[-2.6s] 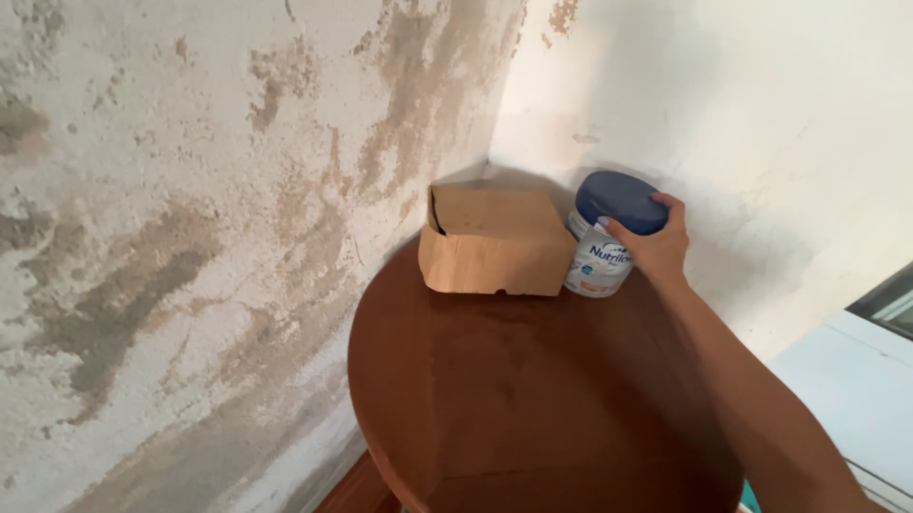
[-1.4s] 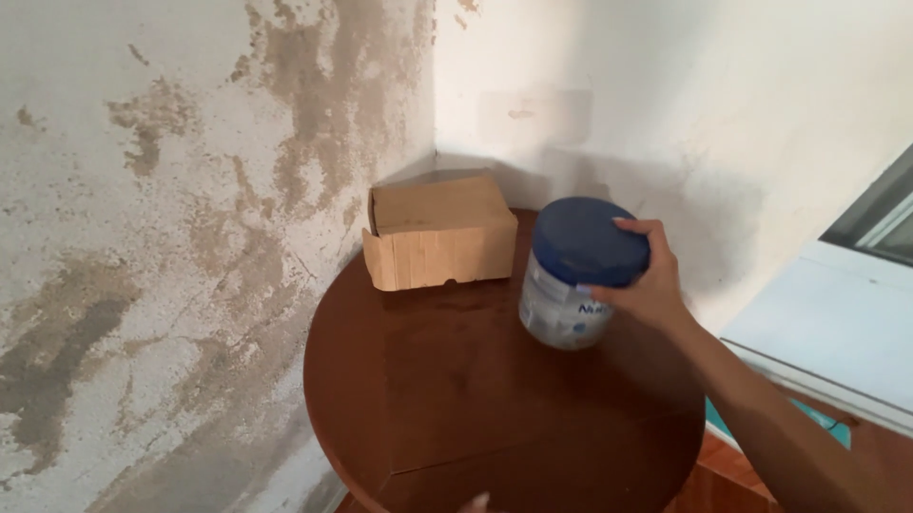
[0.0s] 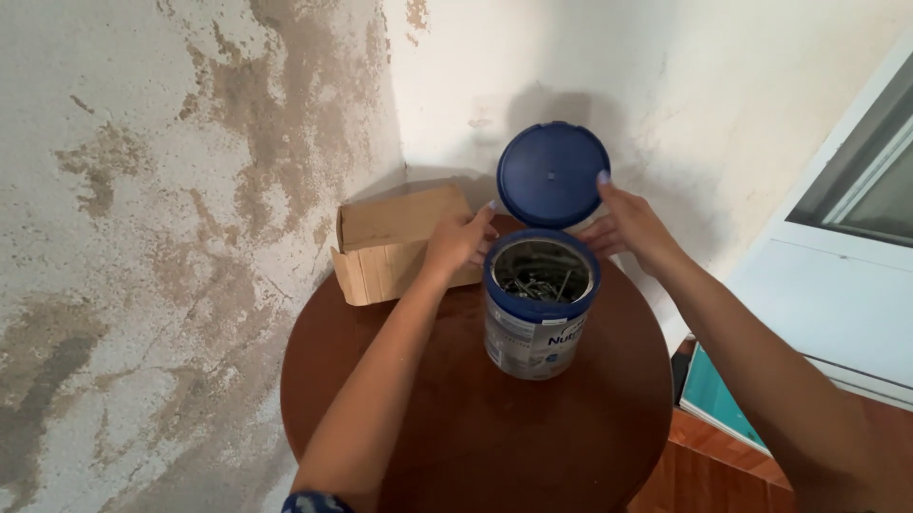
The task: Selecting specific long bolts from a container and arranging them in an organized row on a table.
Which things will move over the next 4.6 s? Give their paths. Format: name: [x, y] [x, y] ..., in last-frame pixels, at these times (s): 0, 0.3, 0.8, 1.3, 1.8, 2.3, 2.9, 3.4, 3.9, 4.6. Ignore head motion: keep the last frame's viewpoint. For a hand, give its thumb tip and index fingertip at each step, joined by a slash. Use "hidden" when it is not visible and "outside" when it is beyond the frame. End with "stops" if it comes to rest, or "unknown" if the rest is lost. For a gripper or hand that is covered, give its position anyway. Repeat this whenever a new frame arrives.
formula can with blue hinged lid: [538, 306] [539, 306] [542, 302] [574, 269] [545, 261] stops
long silver bolt: hidden hidden hidden hidden hidden [557, 200] [476, 288] [447, 278] [420, 306] [440, 325]
left hand: [498, 203]/[497, 233] [478, 272]/[475, 276] [540, 366]/[494, 292] [572, 325]/[527, 258] [511, 331]/[486, 277] [478, 288]/[483, 279] [475, 300]/[484, 293] [448, 285]/[446, 281] [421, 319]/[420, 312] [439, 335]/[439, 324]
right hand: [598, 171]/[593, 193] [592, 209]/[597, 252] [543, 249]/[542, 256] [572, 264]/[566, 247] [582, 246]/[573, 245] [571, 182]/[566, 173] [473, 257]/[470, 252] [560, 245]/[557, 259] [576, 245]/[563, 254] [551, 164]/[551, 161]

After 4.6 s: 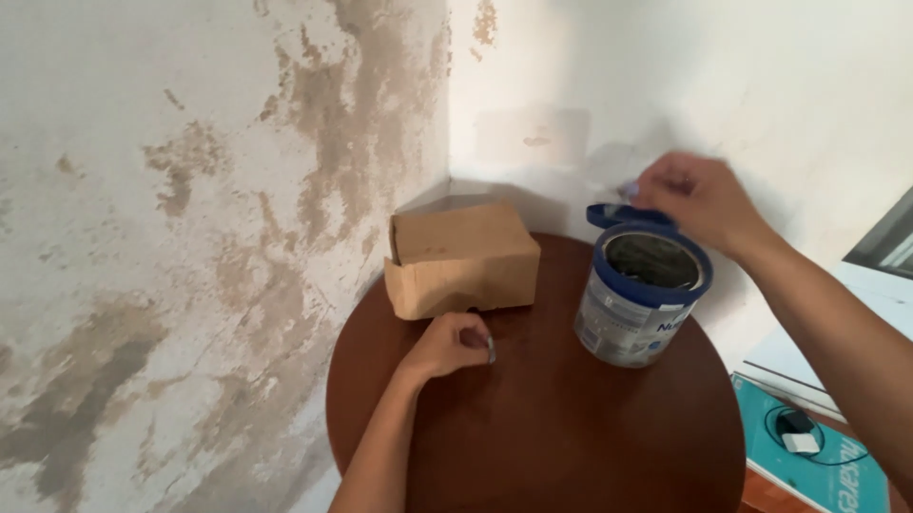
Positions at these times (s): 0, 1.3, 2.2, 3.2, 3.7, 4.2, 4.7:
brown cardboard box: [462, 261] [471, 234] [464, 256] stops
clear plastic box of washers: hidden [446, 248] [402, 305] [383, 350] [390, 352] [387, 364] [387, 362]
long silver bolt: [491, 349] [465, 304] [581, 389] [559, 367] [552, 364] hidden hidden
left hand: [490, 359]/[488, 347] [469, 309]/[456, 306] [573, 395]/[566, 387] [553, 377]/[546, 367] [551, 372]/[542, 371] [559, 368]/[551, 370] [537, 361]/[529, 345]
right hand: [631, 190]/[631, 187] [487, 254]/[449, 232] [377, 300]/[417, 276] [319, 175]/[360, 201] [394, 308]/[412, 306] [403, 368]/[382, 308] [400, 303]/[396, 256]

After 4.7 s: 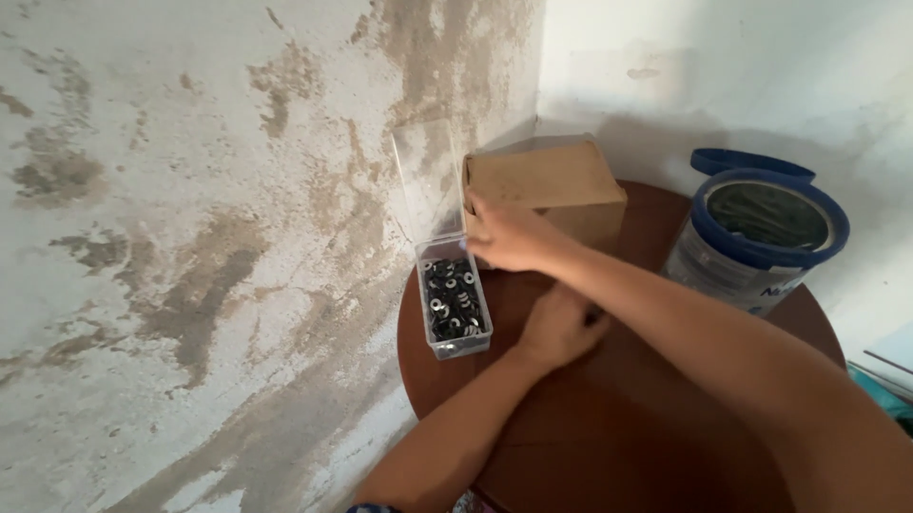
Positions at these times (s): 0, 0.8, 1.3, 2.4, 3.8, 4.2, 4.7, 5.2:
long silver bolt: hidden hidden hidden hidden [644, 223] [592, 270] [587, 276] [581, 278]
left hand: [607, 319]/[599, 302] [547, 278]/[547, 268] [556, 284]/[550, 260] [582, 280]/[539, 225] [610, 298]/[613, 294] [579, 269]/[579, 258] [562, 261]/[564, 249] [530, 254]/[536, 245]
right hand: [470, 245]/[470, 198] [579, 270]/[566, 253] [573, 279]/[574, 244] [657, 251]/[655, 222] [671, 220]/[669, 186] [602, 274]/[600, 249] [586, 284]/[587, 269] [582, 280]/[580, 267]

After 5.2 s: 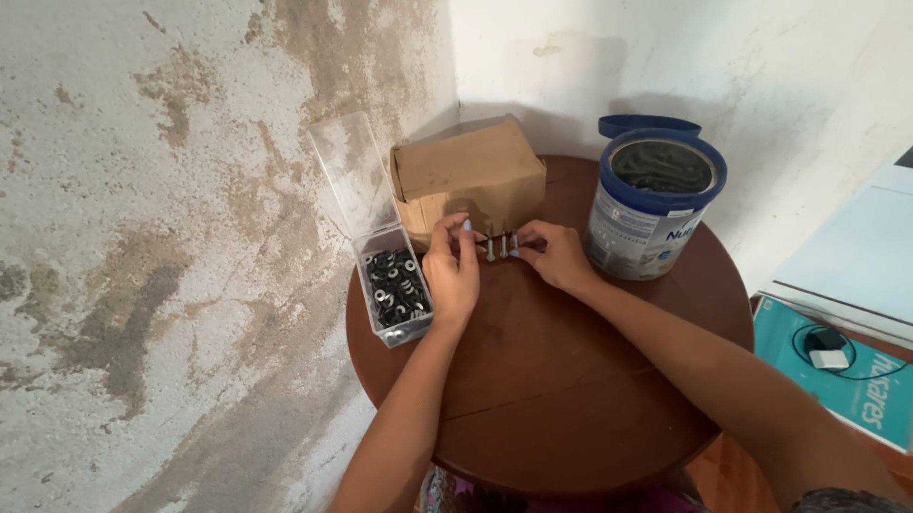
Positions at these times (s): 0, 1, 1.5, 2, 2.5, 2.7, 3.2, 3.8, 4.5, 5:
long silver bolt: [515, 245] [492, 255] stops
long silver bolt: hidden hidden hidden hidden [586, 160] [553, 213] [524, 244] [526, 240] [506, 241] [506, 241]
left hand: [461, 228]/[466, 219] [482, 238]/[483, 229] [490, 243]/[489, 231] [489, 244]/[489, 233] [510, 251]/[510, 237] [533, 266]/[531, 249] [488, 237]/[492, 239] [491, 239]/[495, 244] [492, 241]/[496, 243] [470, 234]/[457, 219]
right hand: [518, 248]/[514, 236] [620, 159]/[627, 157] [627, 197]/[633, 191] [631, 190]/[625, 189] [613, 138]/[609, 133] [569, 193]/[559, 186] [528, 234]/[523, 237] [532, 226]/[529, 231] [558, 189]/[547, 180] [547, 242]/[538, 233]

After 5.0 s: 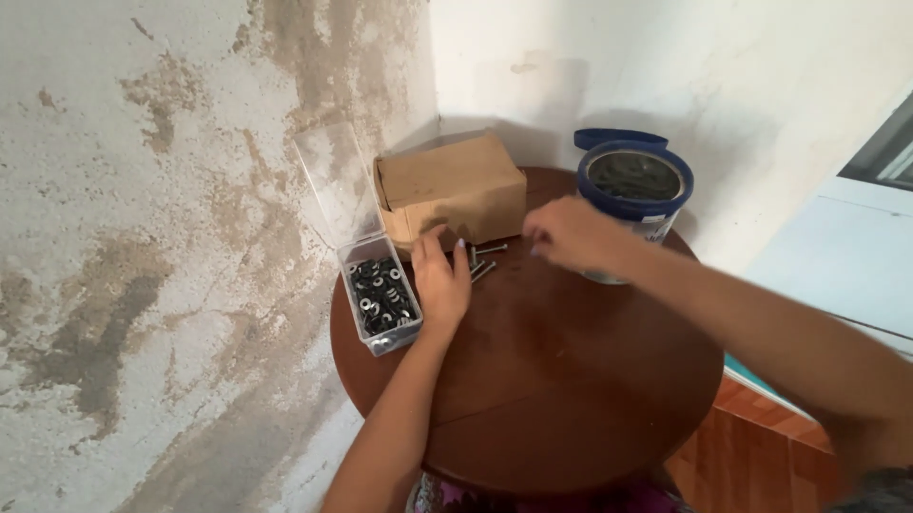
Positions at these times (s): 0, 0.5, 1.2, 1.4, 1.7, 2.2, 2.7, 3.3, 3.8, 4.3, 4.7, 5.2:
long silver bolt: [476, 268] [476, 268] [476, 268] [476, 268] [476, 268] hidden hidden hidden hidden hidden [451, 302] [458, 308]
long silver bolt: [484, 272] [484, 272] [493, 230] [494, 219] [483, 237] [478, 240] [476, 249] stops
left hand: [458, 242]/[445, 227] [470, 263]/[467, 247] [463, 260]/[460, 257] [462, 259]/[457, 256] [463, 259]/[461, 253] [467, 265]/[459, 242] [466, 267]/[458, 240] [467, 270]/[456, 241] [479, 272]/[445, 233] [499, 325]/[474, 280] [460, 349]/[456, 332] [456, 352]/[460, 338]
right hand: [534, 248]/[524, 240] [492, 273]/[483, 263] [507, 266]/[510, 262] [498, 260]/[497, 252] [482, 266]/[479, 258] [483, 261]/[478, 252] [484, 260]/[475, 253] [503, 252]/[495, 247] [513, 247]/[508, 234] [496, 254]/[497, 246] stops

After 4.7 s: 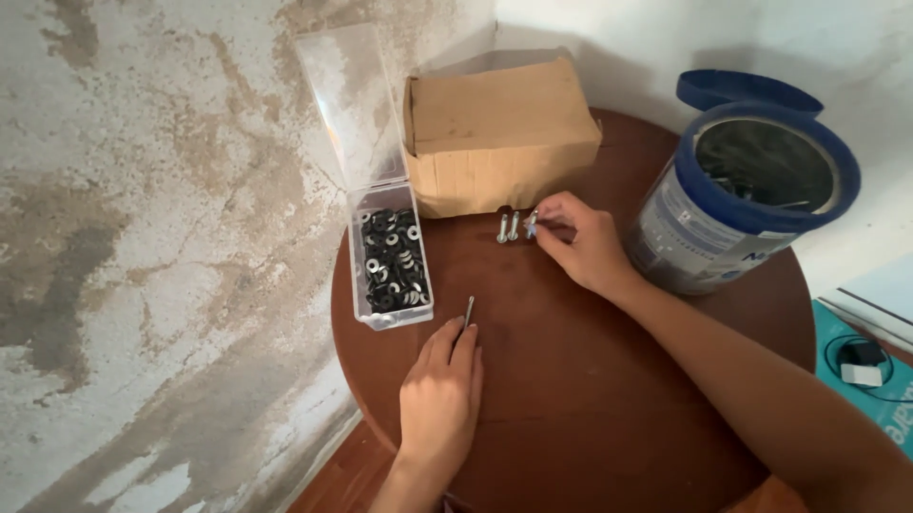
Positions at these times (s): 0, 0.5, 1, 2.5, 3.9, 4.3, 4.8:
long silver bolt: [468, 313] [476, 320] [529, 270] [548, 229] stops
long silver bolt: hidden hidden hidden hidden hidden [794, 144] [584, 295]
long silver bolt: hidden hidden hidden hidden hidden [809, 102] [587, 254]
left hand: [474, 349]/[473, 328] [469, 355]/[476, 340] [521, 327]/[523, 302] [577, 367]/[575, 311] [579, 354]/[572, 313] [576, 353]/[570, 318] [577, 321]/[585, 282]
right hand: [537, 232]/[538, 219] [538, 243]/[536, 234] [516, 281]/[502, 278] [556, 229]/[594, 164] [750, 193]/[736, 193] [828, 122]/[825, 112] [598, 275]/[597, 258]

